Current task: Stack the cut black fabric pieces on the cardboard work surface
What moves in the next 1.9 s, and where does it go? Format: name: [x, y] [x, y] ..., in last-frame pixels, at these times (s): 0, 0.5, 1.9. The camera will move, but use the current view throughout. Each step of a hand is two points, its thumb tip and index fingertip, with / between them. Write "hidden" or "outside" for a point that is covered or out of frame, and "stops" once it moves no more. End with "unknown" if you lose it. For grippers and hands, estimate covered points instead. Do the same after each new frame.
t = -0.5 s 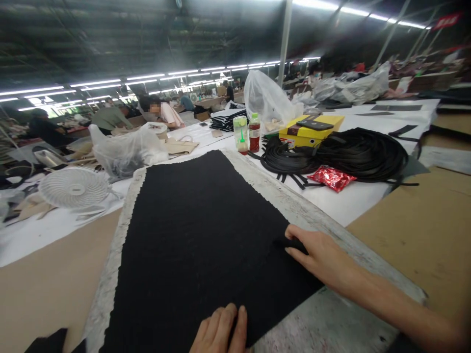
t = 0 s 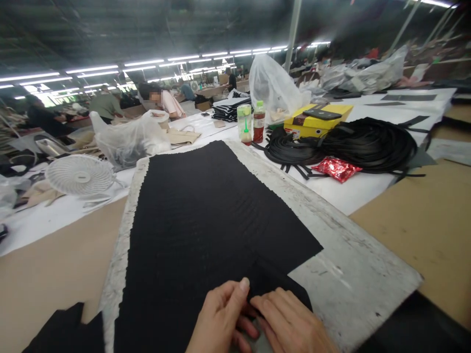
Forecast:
small cut black fabric piece: [274, 282] [264, 306] [257, 323]
left hand: [250, 278]/[254, 301] [244, 297]/[241, 288] [230, 290]/[244, 284]

